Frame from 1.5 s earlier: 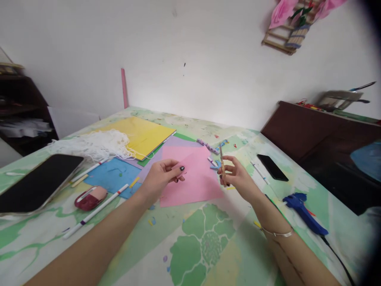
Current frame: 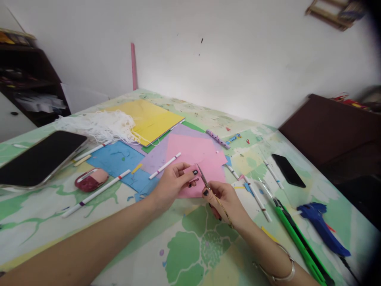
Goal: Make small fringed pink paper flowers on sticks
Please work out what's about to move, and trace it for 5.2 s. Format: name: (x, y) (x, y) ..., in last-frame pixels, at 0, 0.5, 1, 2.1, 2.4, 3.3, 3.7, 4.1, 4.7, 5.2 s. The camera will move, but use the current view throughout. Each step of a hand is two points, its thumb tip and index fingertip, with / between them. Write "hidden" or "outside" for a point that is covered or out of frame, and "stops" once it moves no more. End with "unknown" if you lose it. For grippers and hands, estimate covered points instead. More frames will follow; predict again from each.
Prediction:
right hand: (201, 190)/(208, 201) (199, 191)/(209, 202) (204, 190)/(210, 197) (199, 193)/(205, 201) (200, 191)/(207, 201) (200, 195)/(212, 203) (200, 195)/(212, 203) (199, 195)/(213, 203) (200, 193)/(214, 202) (200, 192)/(217, 202)

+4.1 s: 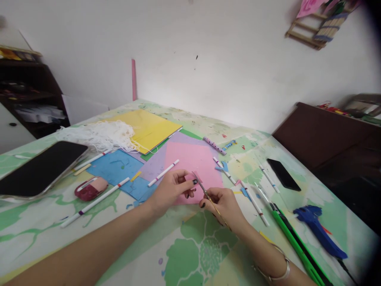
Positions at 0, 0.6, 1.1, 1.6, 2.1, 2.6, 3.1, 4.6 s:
left hand: (200, 181)/(197, 183) (196, 176)/(195, 177) (197, 176)/(195, 178) (196, 176)/(193, 178) (195, 174)/(196, 175) (195, 174)/(195, 175) (198, 176)/(196, 179) (195, 177)/(192, 176)

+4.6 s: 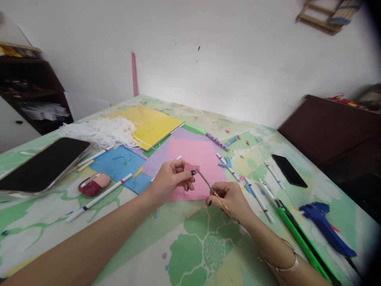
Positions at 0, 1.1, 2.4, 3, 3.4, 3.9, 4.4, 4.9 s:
small pink paper piece: (192, 169) (193, 166) (195, 170) (195, 171) (197, 172) (197, 172) (198, 172) (199, 177)
left hand: (198, 173)/(195, 172) (193, 171)/(189, 170) (195, 174)/(193, 175) (196, 175)/(194, 176) (197, 175)/(194, 178) (197, 176)/(196, 178) (197, 177)/(195, 179) (197, 182)/(199, 182)

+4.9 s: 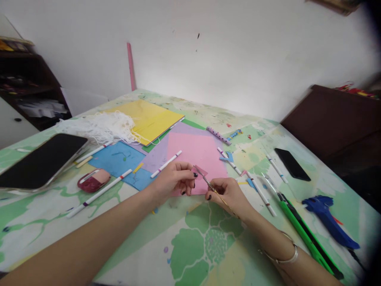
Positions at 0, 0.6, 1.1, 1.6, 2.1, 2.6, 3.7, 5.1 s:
gold-handled scissors: (214, 191) (214, 191) (219, 182) (214, 186) (211, 186) (213, 184) (213, 191) (213, 190)
small pink paper piece: (199, 172) (199, 172) (197, 173) (194, 161) (200, 164) (196, 164) stops
left hand: (197, 177)/(199, 177) (197, 178)/(196, 177) (198, 175)/(196, 177) (193, 161)/(196, 163) (200, 166)/(203, 164) (196, 165)/(199, 165) stops
right hand: (202, 195)/(216, 198) (201, 195)/(217, 199) (205, 183)/(215, 191) (202, 185)/(213, 197) (200, 183)/(210, 198) (200, 183)/(212, 197) (203, 191)/(219, 202) (202, 192)/(221, 200)

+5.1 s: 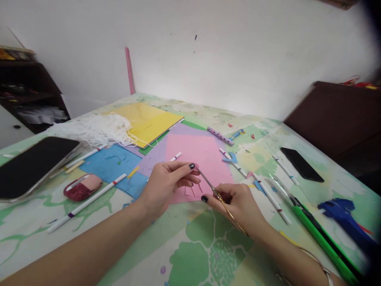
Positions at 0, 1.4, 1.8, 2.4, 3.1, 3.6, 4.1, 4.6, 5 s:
gold-handled scissors: (217, 195) (218, 195) (219, 194) (222, 205) (220, 209) (220, 209) (221, 207) (221, 206) (222, 197)
small pink paper piece: (195, 168) (195, 169) (191, 170) (187, 185) (187, 191) (187, 191) (188, 188) (187, 187) (190, 176)
left hand: (195, 166)/(199, 168) (195, 167)/(198, 169) (192, 168)/(192, 172) (186, 182)/(187, 187) (184, 189)/(185, 194) (185, 189)/(187, 193) (187, 186)/(188, 192) (188, 185)/(187, 191) (191, 175)/(192, 180)
right hand: (204, 197)/(226, 206) (204, 197)/(227, 206) (206, 202)/(226, 208) (210, 218)/(222, 222) (211, 227)/(224, 228) (210, 226)/(223, 227) (211, 224)/(223, 225) (209, 222)/(224, 224) (210, 209)/(229, 211)

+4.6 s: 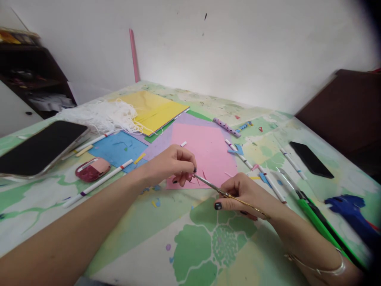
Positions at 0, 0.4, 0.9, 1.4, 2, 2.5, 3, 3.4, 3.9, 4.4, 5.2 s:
gold-handled scissors: (226, 194) (227, 185) (228, 176) (230, 175) (220, 183) (220, 182) (218, 184) (218, 183) (221, 183) (227, 184) (231, 185)
small pink paper piece: (193, 174) (196, 164) (211, 180) (209, 167) (207, 165) (207, 164) (205, 164) (205, 164) (205, 163) (203, 160) (204, 163)
left hand: (193, 172)/(193, 178) (197, 163)/(197, 167) (213, 176)/(215, 182) (211, 166)/(212, 171) (210, 162)/(214, 166) (208, 162)/(213, 166) (207, 161)/(211, 165) (208, 161)/(211, 163) (207, 160)/(210, 164) (205, 159)/(206, 164) (206, 167)/(207, 170)
right hand: (214, 208)/(227, 211) (215, 196)/(234, 199) (213, 181)/(216, 181) (218, 179)/(224, 183) (212, 185)/(221, 195) (211, 184)/(221, 196) (210, 186)/(221, 196) (209, 184)/(221, 196) (212, 183)/(224, 195) (215, 190)/(227, 199) (222, 190)/(235, 198)

